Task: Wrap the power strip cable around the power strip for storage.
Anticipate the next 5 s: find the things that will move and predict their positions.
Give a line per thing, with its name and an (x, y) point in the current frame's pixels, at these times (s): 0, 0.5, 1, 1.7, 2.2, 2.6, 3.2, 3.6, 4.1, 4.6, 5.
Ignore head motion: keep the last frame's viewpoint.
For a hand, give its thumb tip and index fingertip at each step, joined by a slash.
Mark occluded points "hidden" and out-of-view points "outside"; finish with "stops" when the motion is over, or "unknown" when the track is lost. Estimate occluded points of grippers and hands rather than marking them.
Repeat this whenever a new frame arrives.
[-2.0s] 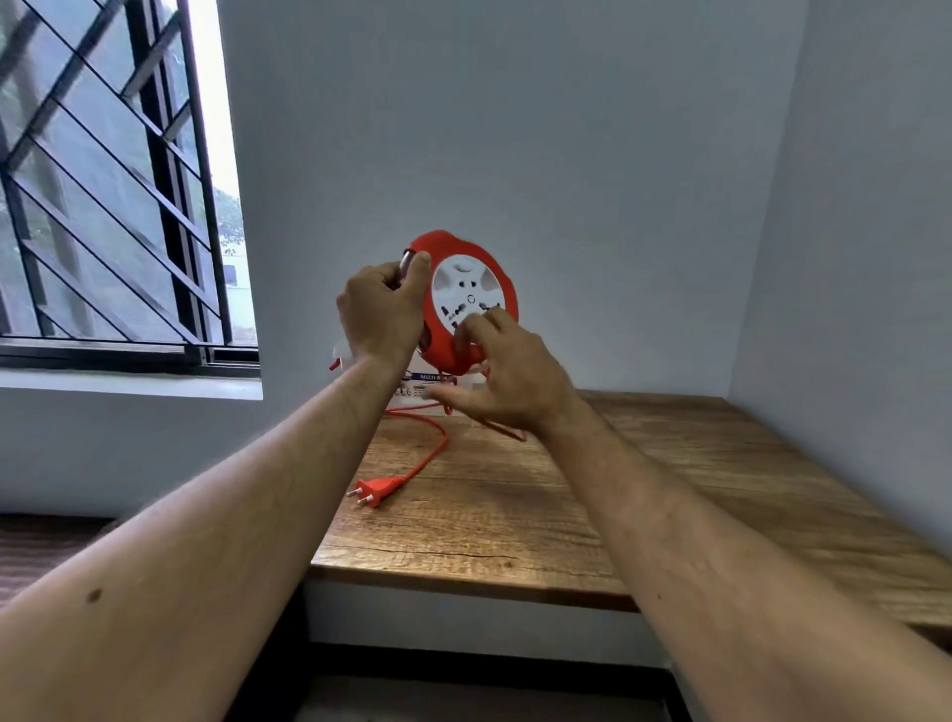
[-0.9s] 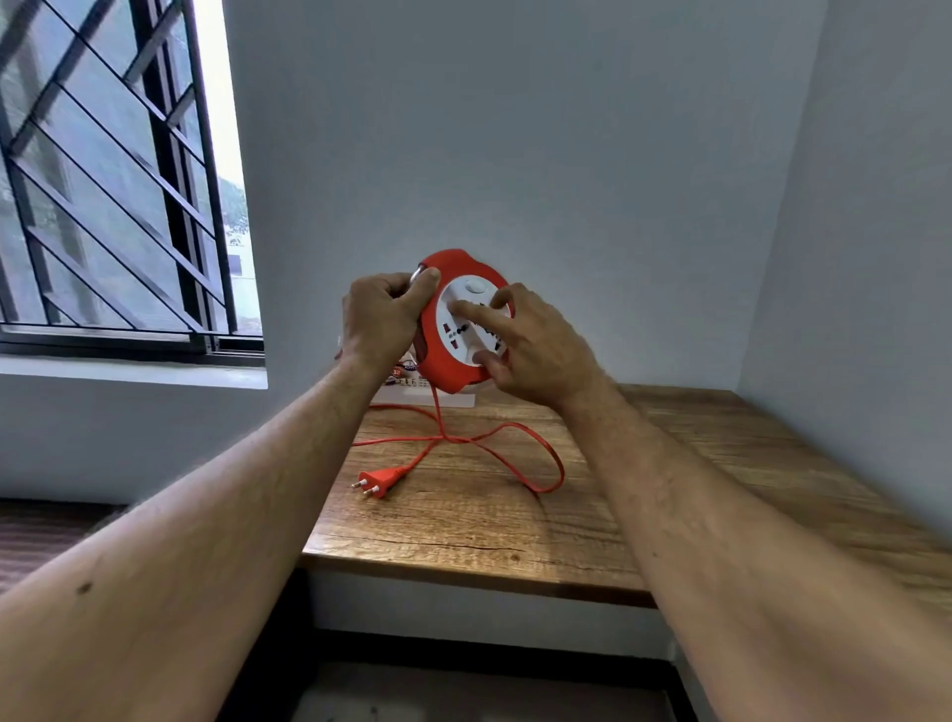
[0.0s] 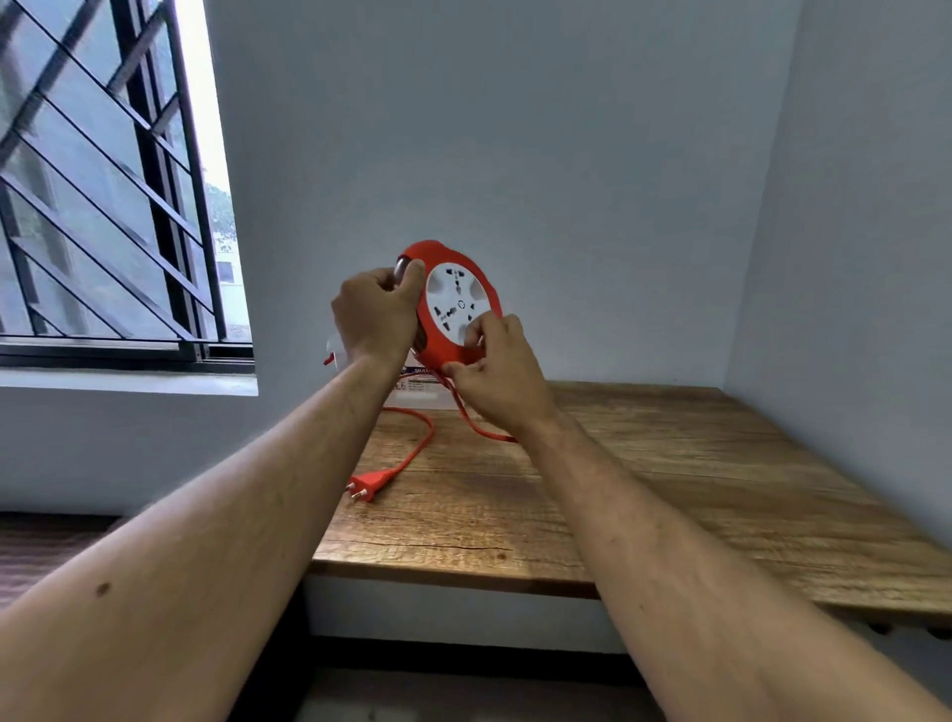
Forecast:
round red and white power strip reel: (451, 305) (422, 291) (449, 345) (469, 328) (469, 334) (460, 342) (466, 322) (448, 342) (446, 363) (468, 336) (453, 335)
left hand: (412, 256)/(416, 303) (369, 253)/(382, 284) (422, 292)/(427, 318) (454, 283)/(433, 330) (454, 281)/(450, 320) (452, 293)/(440, 314) (445, 263)/(440, 301) (439, 281)/(430, 320) (445, 300)/(434, 333) (467, 284)/(452, 313) (441, 277)/(428, 315)
right hand: (440, 369)/(465, 347) (537, 424)/(527, 449) (453, 372)/(440, 316) (483, 347)/(488, 329) (464, 353)/(469, 294) (444, 343)/(478, 310) (481, 338)/(494, 294) (490, 372)/(439, 347) (489, 400)/(435, 370) (474, 308)/(466, 338) (484, 364)/(435, 320)

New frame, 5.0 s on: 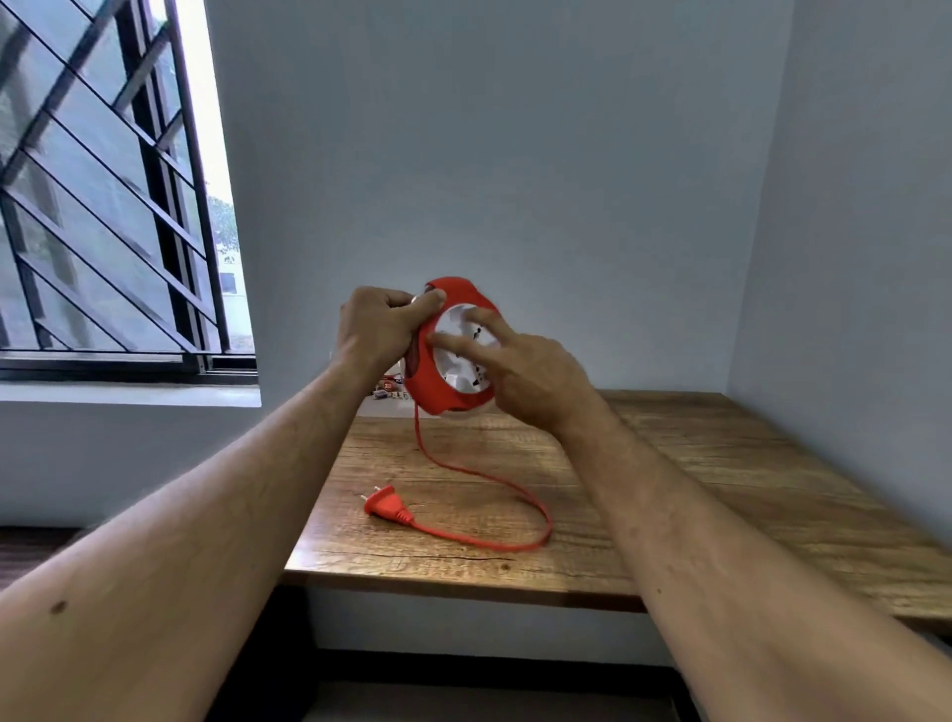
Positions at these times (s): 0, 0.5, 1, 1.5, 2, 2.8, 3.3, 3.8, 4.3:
round red and white power strip reel: (455, 344) (454, 364) (464, 349) (468, 357) (454, 359) (430, 388) (440, 393) (445, 395) (450, 364)
left hand: (442, 287)/(430, 325) (450, 305)/(439, 340) (458, 295)/(450, 316) (467, 312)/(455, 321) (449, 304)/(435, 343) (435, 327)/(423, 353) (450, 327)/(445, 342) (457, 333)/(451, 348) (445, 312)/(442, 326)
right hand: (486, 372)/(437, 329) (490, 404)/(436, 380) (458, 367)/(468, 312) (462, 323)/(484, 355) (465, 379)/(459, 336) (467, 428)/(416, 401) (479, 438)/(437, 393) (467, 423)/(435, 383) (440, 382)/(458, 327)

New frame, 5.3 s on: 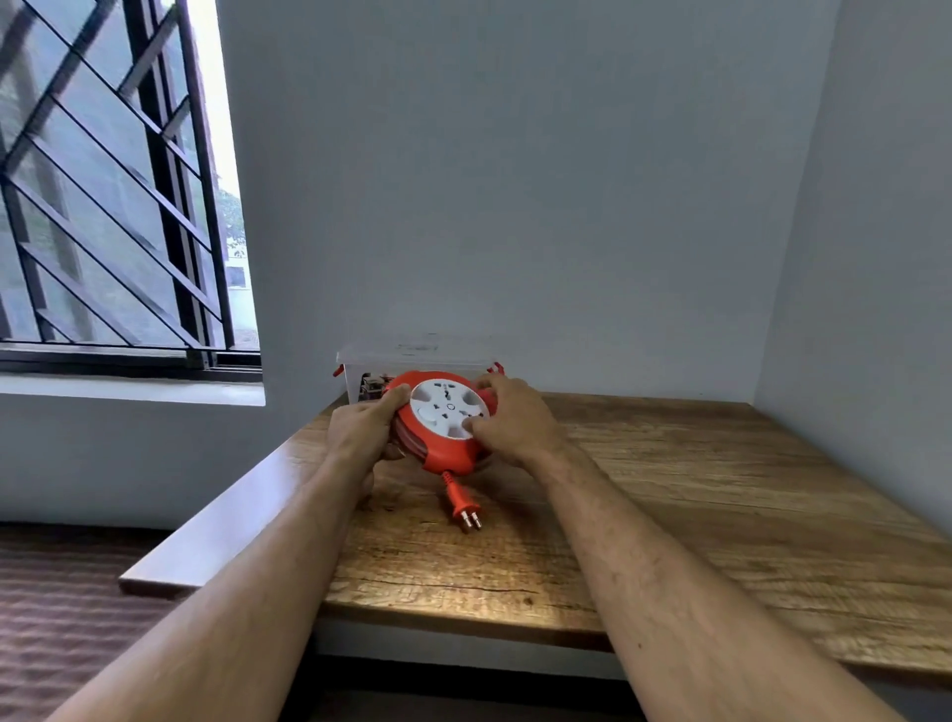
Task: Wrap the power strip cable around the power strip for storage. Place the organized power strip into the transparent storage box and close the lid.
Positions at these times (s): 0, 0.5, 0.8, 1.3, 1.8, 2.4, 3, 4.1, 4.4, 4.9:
round red and white power strip reel: (443, 417) (426, 355) (430, 345) (438, 331) (457, 335) (521, 350) (529, 488) (524, 490) stops
transparent storage box with label: (390, 381) (390, 381) (390, 381) (430, 286) (439, 294) (514, 371) (532, 417) (513, 376) (510, 367) (485, 370)
transparent box lid: (419, 350) hidden hidden hidden (439, 368) (471, 377) (471, 372) (472, 371) stops
left hand: (408, 387)/(409, 414) (355, 323)/(385, 359) (371, 360)/(373, 328) (391, 361)/(399, 353) (404, 363)/(403, 365) (411, 370)/(402, 377) (386, 373)/(384, 379) (417, 381)/(396, 382) (416, 381)/(395, 381) (393, 399)/(403, 396)
right hand: (465, 423)/(472, 379) (450, 353)/(471, 333) (454, 334)/(469, 324) (465, 325)/(482, 312) (490, 324)/(495, 324) (562, 344)/(553, 329) (563, 454)/(543, 432) (548, 470)/(558, 456) (574, 370)/(582, 380) (538, 379)/(559, 378)

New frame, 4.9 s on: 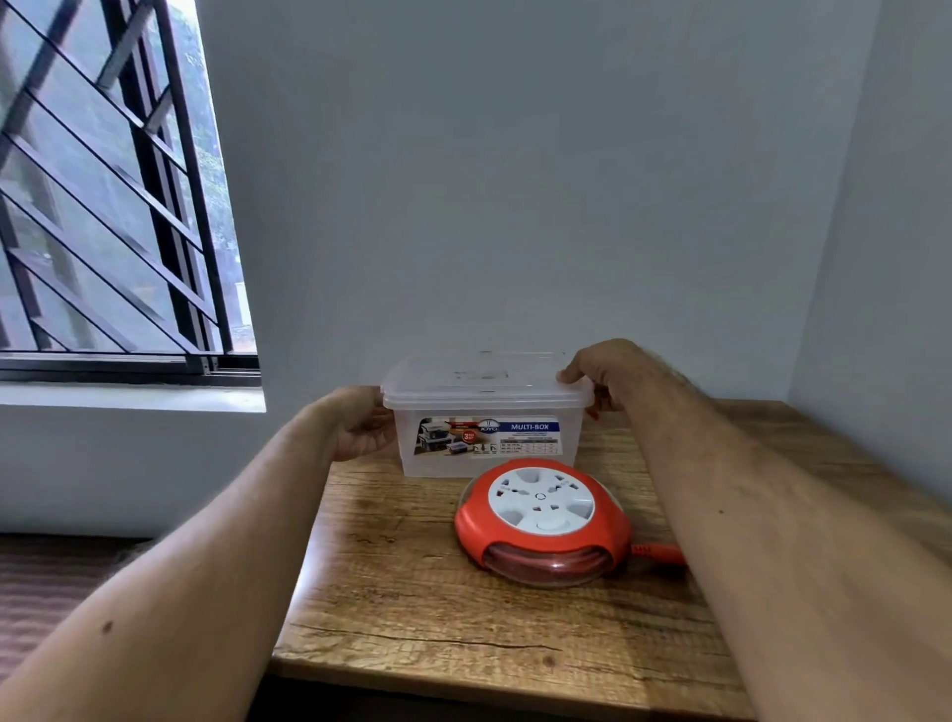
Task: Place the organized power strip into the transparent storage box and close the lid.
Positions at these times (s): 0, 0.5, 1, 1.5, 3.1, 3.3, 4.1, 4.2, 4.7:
transparent storage box with label: (488, 432) (489, 434) (502, 432) (487, 436) (479, 428) (479, 427) (459, 424) stops
transparent box lid: (486, 378) (485, 380) (489, 375) (483, 385) (629, 301) (631, 334) (641, 446) (626, 423) (626, 423)
left hand: (394, 411)/(405, 407) (392, 410)/(405, 399) (398, 411)/(402, 404) (395, 393)/(411, 397) (398, 379)/(368, 367) (401, 378)/(370, 366) (383, 372)/(383, 376) (383, 373)/(384, 377) (391, 372)/(389, 377)
right hand: (552, 386)/(576, 385) (562, 384)/(583, 381) (584, 351)/(588, 350) (403, 423)/(396, 379) (683, 284)/(693, 282) unknown

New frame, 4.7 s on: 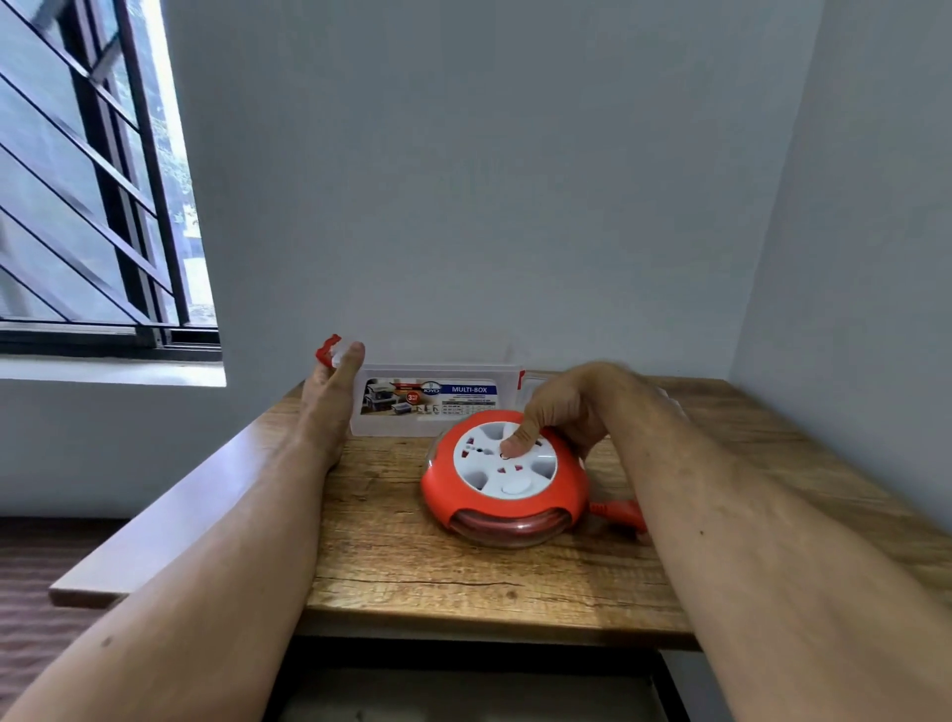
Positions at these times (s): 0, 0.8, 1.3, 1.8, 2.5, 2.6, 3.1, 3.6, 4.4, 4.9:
round red and white power strip reel: (504, 475) (443, 308) (422, 341) (428, 368) (416, 367) (416, 368) (442, 373) stops
transparent storage box with label: (431, 393) (436, 399) (439, 404) (439, 408) (441, 406) (441, 405) (443, 402) (444, 401) (458, 401) (458, 403)
transparent box lid: (585, 377) (585, 377) (585, 377) (585, 377) (585, 377) (585, 377) (585, 377) (634, 405) (562, 237) (483, 320)
left hand: (362, 339)/(359, 346) (329, 347)/(348, 355) (333, 345)/(351, 350) (313, 353)/(324, 338) (316, 353)/(324, 339) (319, 353)/(328, 339) (347, 336)/(351, 344) (335, 337)/(360, 349) (342, 331)/(372, 359) (340, 329)/(368, 349)
right hand: (508, 467)/(508, 469) (460, 303)/(470, 310) (433, 330)/(448, 323) (451, 350)/(461, 364) (447, 359)/(466, 369) (448, 358)/(471, 362) (563, 314)/(568, 316) (543, 431)/(546, 417) (580, 232)/(579, 226) (519, 284)/(528, 293)

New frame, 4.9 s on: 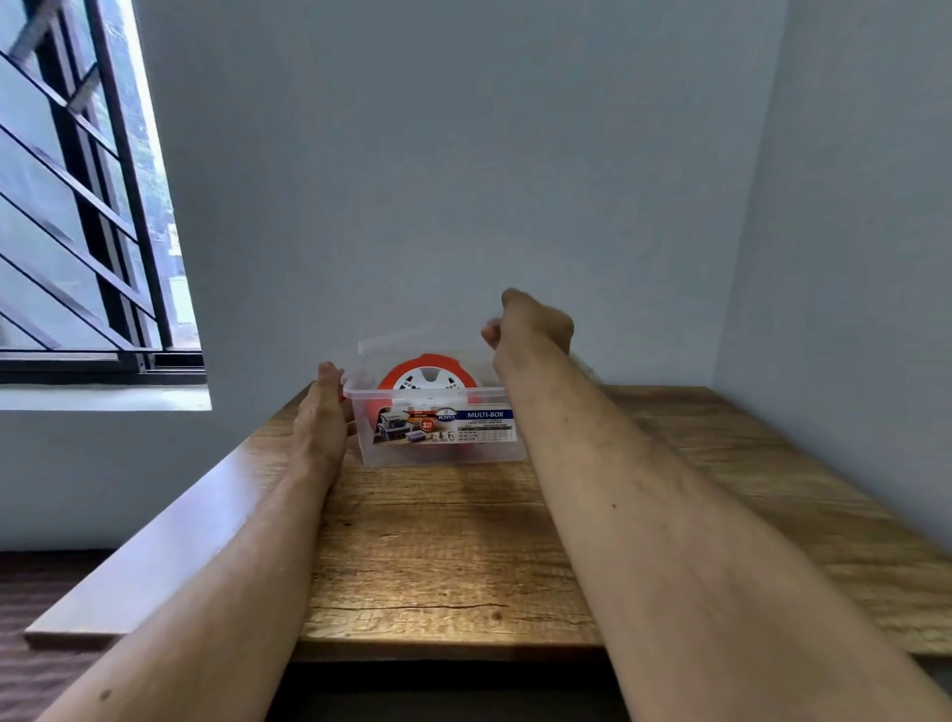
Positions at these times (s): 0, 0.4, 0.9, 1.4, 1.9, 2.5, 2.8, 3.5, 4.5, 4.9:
transparent box lid: (458, 345) (440, 363) (443, 363) (443, 369) (442, 373) (444, 371) (444, 371) (445, 372) (446, 372) (457, 370)
left hand: (322, 353)/(353, 370) (343, 354)/(351, 353) (352, 361)/(355, 358) (346, 354)/(342, 381) (363, 372)/(351, 387) (362, 366)/(371, 383) (358, 368)/(356, 374) (354, 366)/(353, 370) (362, 359)/(353, 373) (389, 360)/(367, 374)
right hand: (499, 302)/(509, 311) (492, 365)/(514, 359) (530, 367)/(541, 379) (515, 365)/(538, 366) (506, 362)/(537, 361) (525, 355)/(539, 377) (521, 360)/(529, 382) (521, 359)/(536, 363) (535, 354)/(546, 351) (548, 359)/(554, 361)

